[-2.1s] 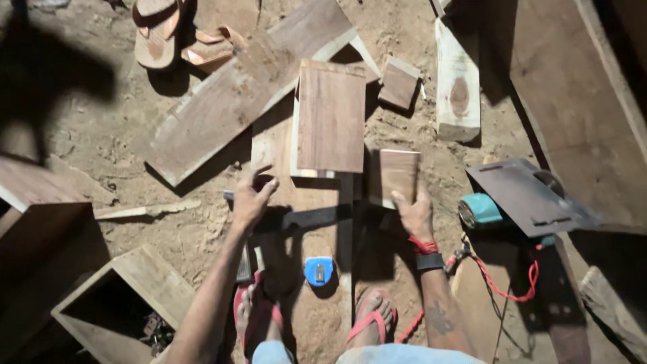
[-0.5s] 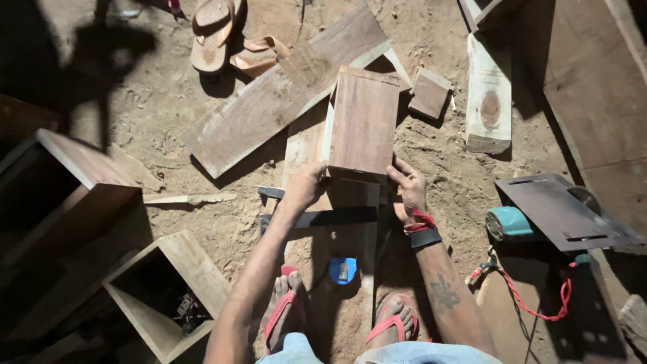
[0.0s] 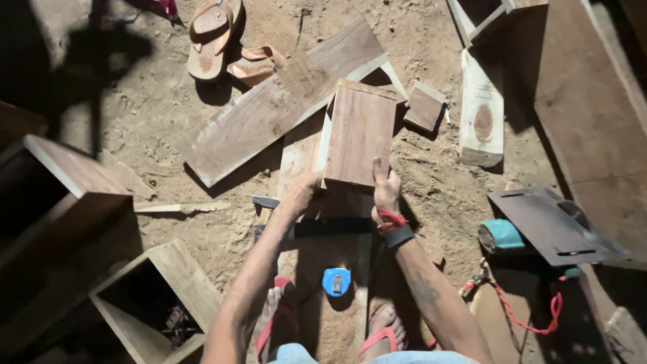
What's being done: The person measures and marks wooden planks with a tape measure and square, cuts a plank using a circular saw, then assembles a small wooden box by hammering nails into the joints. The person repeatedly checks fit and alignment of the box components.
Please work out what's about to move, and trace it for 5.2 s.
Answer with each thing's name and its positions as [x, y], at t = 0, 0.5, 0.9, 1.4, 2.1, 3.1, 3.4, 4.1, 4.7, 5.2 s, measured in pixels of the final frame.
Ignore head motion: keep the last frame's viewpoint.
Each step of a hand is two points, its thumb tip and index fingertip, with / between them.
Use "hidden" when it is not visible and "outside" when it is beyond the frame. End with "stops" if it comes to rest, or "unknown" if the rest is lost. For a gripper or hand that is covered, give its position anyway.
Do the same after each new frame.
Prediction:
partly assembled wooden box: [359, 138] [360, 139] [360, 136] [361, 138] [360, 135] [351, 167] stops
square wooden end panel: [349, 189] [350, 190] [353, 188] [357, 191] [355, 188] [354, 159] [353, 159] [355, 158] [421, 142] [403, 147]
left hand: [324, 187]/[330, 175] [325, 184]/[325, 181] [323, 189]/[324, 151] [323, 185]/[339, 155] [330, 184]/[339, 155] [316, 131]/[317, 124] [310, 136]/[311, 123] [356, 155]/[306, 107] [446, 145]/[440, 94] [356, 129]/[355, 102]
right hand: [376, 154]/[375, 150] [378, 153]/[372, 163] [382, 198]/[385, 164] [385, 198]/[383, 169] [383, 192]/[383, 163] [380, 143]/[380, 119] [382, 141]/[382, 119] [383, 136]/[378, 115] [411, 127]/[417, 97] [424, 139]/[428, 123]

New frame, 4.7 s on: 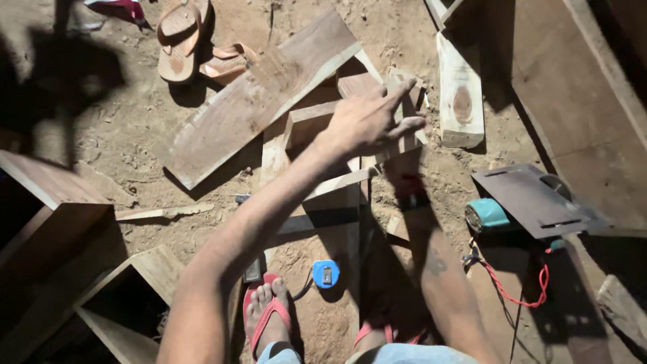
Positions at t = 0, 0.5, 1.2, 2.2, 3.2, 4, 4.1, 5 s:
partly assembled wooden box: [326, 162] [328, 159] [329, 150] [337, 155] [337, 155] [337, 155] [340, 153] [346, 138]
square wooden end panel: [396, 126] [383, 134] [389, 124] [406, 131] [332, 140] [339, 143] stops
left hand: [420, 126]/[410, 76] [332, 118]/[328, 92] [329, 119]/[326, 109] [317, 128]/[325, 131] [306, 154]/[290, 131] [324, 151]/[317, 150] [321, 148]/[316, 146] [321, 146]/[308, 140]
right hand: [384, 112]/[389, 82] [402, 124]/[405, 108] [408, 95]/[410, 107] [474, 115]/[432, 98] outside/[523, 321] [385, 144]/[378, 137] [389, 147]/[377, 142] [380, 152]/[375, 159]

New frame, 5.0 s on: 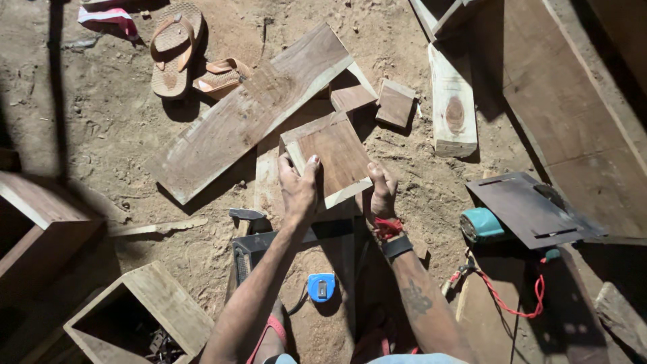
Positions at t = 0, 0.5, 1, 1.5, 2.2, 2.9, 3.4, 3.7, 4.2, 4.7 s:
partly assembled wooden box: [326, 167] [322, 170] [311, 172] [314, 172] [320, 166] [322, 165] stops
left hand: [314, 158]/[301, 153] [316, 158]/[298, 149] [301, 162]/[280, 137] [306, 166]/[280, 141] [338, 190]/[315, 169] [341, 190]/[311, 170] [339, 188]/[309, 169] [311, 183]/[300, 175] [292, 149]/[270, 131] [298, 138]/[290, 135]
right hand: [373, 164]/[368, 171] [376, 166]/[369, 177] [377, 171]/[378, 164] [378, 173]/[378, 176] [378, 172]/[378, 179] [378, 174]/[376, 176] [378, 171]/[375, 176] [383, 170]/[375, 170] [342, 114]/[336, 106] [343, 116]/[333, 111]

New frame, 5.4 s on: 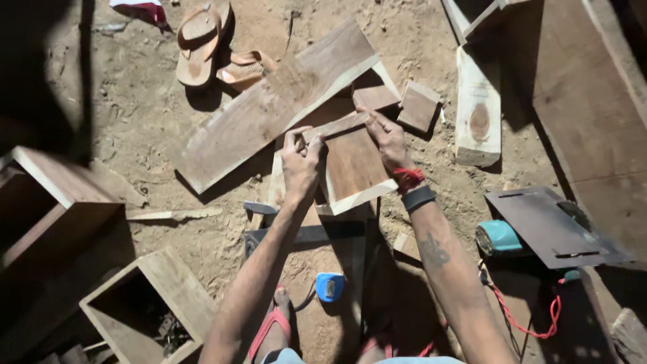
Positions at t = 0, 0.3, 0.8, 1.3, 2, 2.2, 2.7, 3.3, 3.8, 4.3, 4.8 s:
partly assembled wooden box: [349, 167] [348, 165] [347, 165] [363, 136] [360, 142] [355, 143] [361, 134] [359, 127] stops
square wooden end panel: [354, 165] [353, 164] [352, 165] [338, 168] hidden hidden hidden [310, 135] stops
left hand: [319, 139]/[311, 133] [320, 135]/[318, 127] [317, 133]/[317, 129] [342, 130]/[338, 113] [324, 115]/[305, 94] [320, 128]/[299, 115] [327, 129]/[317, 114] [126, 311]/[123, 296] [162, 293]/[158, 293] [167, 305]/[168, 303] [148, 286]/[148, 285]
right hand: [367, 116]/[358, 105] [363, 125]/[355, 107] [365, 122]/[360, 106] [381, 185]/[363, 160] [378, 161]/[411, 151] [401, 200]/[417, 192] [399, 278]/[401, 272] [383, 248]/[388, 238] [385, 256]/[390, 245] [385, 256]/[391, 242] [383, 254]/[389, 239]

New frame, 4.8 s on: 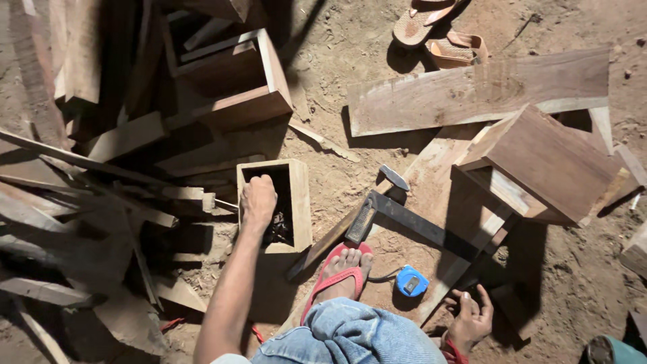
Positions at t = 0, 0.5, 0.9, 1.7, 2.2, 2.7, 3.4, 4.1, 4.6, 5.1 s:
bunch of nails: hidden hidden hidden [266, 195] [263, 199] [275, 202] [273, 195] [415, 250] [445, 274] [436, 272]
left hand: [268, 187]/[267, 186] [268, 178]/[270, 182] [268, 178]/[269, 184] [256, 189]/[263, 188] [259, 189]/[265, 192] [270, 194]/[272, 190] [266, 190]/[266, 187] [413, 242]/[415, 247] [442, 271]/[454, 258] [417, 265]/[452, 235]
right hand: [466, 294]/[481, 285] [463, 293]/[477, 285] [465, 293]/[478, 285] [469, 290]/[480, 283] [468, 289]/[477, 282] [466, 289]/[475, 282] [466, 290]/[474, 283] [460, 257]/[438, 239] [463, 260]/[449, 251] [429, 269]/[426, 265]

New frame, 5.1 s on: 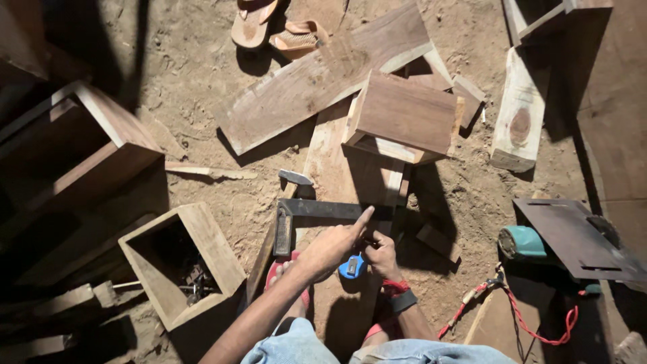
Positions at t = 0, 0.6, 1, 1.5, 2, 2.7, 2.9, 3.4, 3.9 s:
bunch of nails: [366, 241] [397, 148] [377, 117] [373, 121] [372, 122] [370, 125] [367, 127] stops
wooden-handled hammer: [271, 235] [271, 235] [268, 234] [260, 200] [311, 157] [340, 137] [327, 145] [341, 124] [320, 103]
left hand: [348, 243]/[364, 203] [286, 203]/[281, 185] [266, 244]/[266, 219] [267, 221]/[253, 210] [306, 202]/[296, 168] [322, 180]/[313, 156] [311, 187]/[306, 175] [318, 184]/[315, 164] [304, 178]/[301, 175]
right hand: [361, 240]/[357, 238] [390, 146]/[390, 142] [376, 113]/[375, 111] [371, 118]/[373, 114] [372, 121]/[372, 114] [371, 123]/[370, 116] [369, 120]/[370, 115] [380, 86]/[382, 81] [377, 84]/[381, 80]

